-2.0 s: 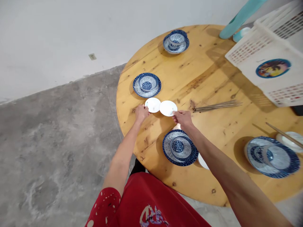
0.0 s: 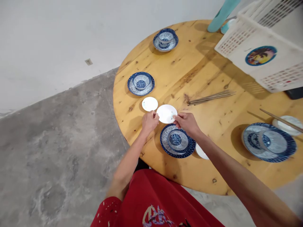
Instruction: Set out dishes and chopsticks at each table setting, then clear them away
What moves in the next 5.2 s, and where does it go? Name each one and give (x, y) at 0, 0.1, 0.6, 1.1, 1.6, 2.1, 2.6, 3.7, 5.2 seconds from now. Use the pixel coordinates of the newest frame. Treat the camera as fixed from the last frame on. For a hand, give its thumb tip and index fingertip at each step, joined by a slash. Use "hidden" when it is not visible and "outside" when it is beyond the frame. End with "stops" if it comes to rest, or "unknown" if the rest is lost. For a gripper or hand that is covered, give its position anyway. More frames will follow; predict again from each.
small white saucer: (167, 113) (167, 120) (155, 159) (148, 157) (92, 143) (100, 117) (114, 85) (155, 54) (157, 56)
left hand: (157, 115)/(157, 119) (157, 121)/(157, 125) (148, 159)/(146, 165) (139, 158)/(138, 164) (86, 144)/(88, 148) (93, 117)/(94, 122) (107, 85)/(105, 90) (150, 52)/(148, 54) (156, 43)/(153, 48)
right hand: (172, 116)/(174, 121) (173, 122)/(176, 129) (164, 160)/(168, 168) (161, 149)/(162, 155) (151, 108)/(152, 107) (146, 112)/(147, 111) (156, 110)/(154, 113) (157, 60)/(156, 60) (160, 63)/(158, 63)

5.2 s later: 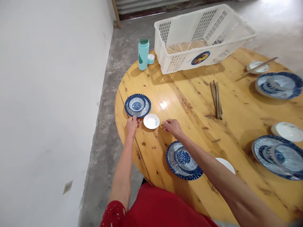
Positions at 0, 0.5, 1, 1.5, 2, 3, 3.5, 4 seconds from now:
left hand: (134, 115)/(138, 120) (135, 114)/(138, 118) (135, 113)/(138, 117) (135, 113)/(138, 116) (140, 116)/(142, 122) (142, 121)/(144, 125) (141, 120)/(143, 123) (137, 122)/(138, 126)
right hand: (163, 123)/(163, 125) (159, 123)/(159, 126) (158, 123)/(159, 125) (158, 123)/(158, 125) (158, 125)/(158, 125) (158, 125)/(157, 126) (157, 124)/(156, 126) (176, 118)/(173, 120)

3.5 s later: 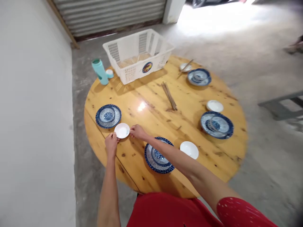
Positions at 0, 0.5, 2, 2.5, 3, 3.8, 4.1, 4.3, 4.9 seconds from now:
pair of wooden chopsticks: hidden hidden (171, 93) (170, 93) (183, 91) (232, 94) (224, 94) (221, 97) (220, 100)
left hand: (116, 132)/(119, 135) (112, 136)/(115, 140) (171, 163)/(166, 161) (162, 163)/(159, 161) (209, 129)/(201, 131) (232, 91)/(232, 94) (232, 90)/(233, 94) (229, 93)/(231, 95) (225, 96)/(228, 98)
right hand: (132, 132)/(131, 134) (146, 121)/(144, 124) (174, 105)/(174, 103) (171, 107)/(172, 105) (186, 101)/(186, 105) (261, 102)/(252, 108) (241, 105)/(234, 106) (235, 107)/(231, 108) (235, 109)/(232, 111)

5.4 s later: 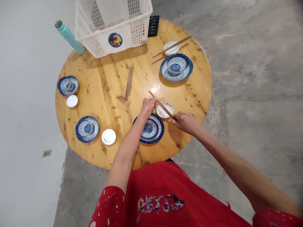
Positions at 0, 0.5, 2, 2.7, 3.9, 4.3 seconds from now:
pair of wooden chopsticks: (128, 83) (128, 83) (128, 83) (126, 78) (125, 78) (122, 77)
left hand: (158, 97)/(157, 102) (156, 99)/(155, 102) (131, 94)/(133, 95) (128, 93)/(128, 93) stops
right hand: (172, 119)/(173, 120) (172, 121)/(174, 121) (165, 111)/(169, 108) (163, 112)/(167, 109) (169, 113)/(170, 113) (167, 112)/(168, 112)

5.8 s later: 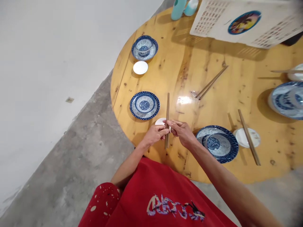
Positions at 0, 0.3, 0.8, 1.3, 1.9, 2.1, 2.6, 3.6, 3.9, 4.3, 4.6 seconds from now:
pair of wooden chopsticks: (168, 119) (163, 119) (169, 123) (166, 123) (164, 120) (164, 120) (162, 120) stops
left hand: (170, 131)/(165, 136) (163, 132)/(158, 137) (160, 141)/(158, 145) (155, 139)/(154, 143) (154, 136)/(153, 141) (153, 136)/(153, 141) (153, 137)/(153, 141) (152, 137)/(151, 140) stops
right hand: (166, 121)/(166, 126) (161, 115)/(164, 120) (168, 117)/(172, 121) (170, 118)/(173, 122) (163, 129)/(163, 128) (163, 129)/(163, 128) (166, 127)/(167, 128) (163, 129)/(163, 130) (164, 128)/(164, 129) (167, 125)/(167, 125) (174, 110)/(174, 104)

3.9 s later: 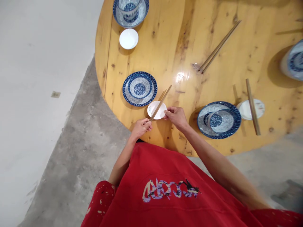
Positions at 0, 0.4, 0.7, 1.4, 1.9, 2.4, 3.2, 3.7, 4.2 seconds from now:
pair of wooden chopsticks: (160, 103) (160, 104) (159, 104) (160, 102) (160, 102) (159, 104) (158, 103) (152, 109) (152, 109)
pair of wooden chopsticks: (220, 47) (220, 47) (220, 47) (220, 47) (220, 47) (220, 47) (220, 47) (220, 41) (199, 54)
left hand: (152, 123)/(151, 127) (151, 123)/(150, 127) (150, 122)/(150, 126) (149, 117)/(149, 122) (150, 118)/(151, 121) (146, 120)/(148, 123) (148, 115)/(147, 121) (135, 115)/(136, 121) (127, 105)/(129, 109)
right hand: (164, 112)/(164, 113) (167, 108)/(167, 108) (174, 90)/(173, 83) (170, 90)/(167, 85) (170, 88)/(168, 84) (169, 94)/(167, 88) (181, 82)/(179, 80) (198, 64)/(203, 66) (189, 78)/(195, 76)

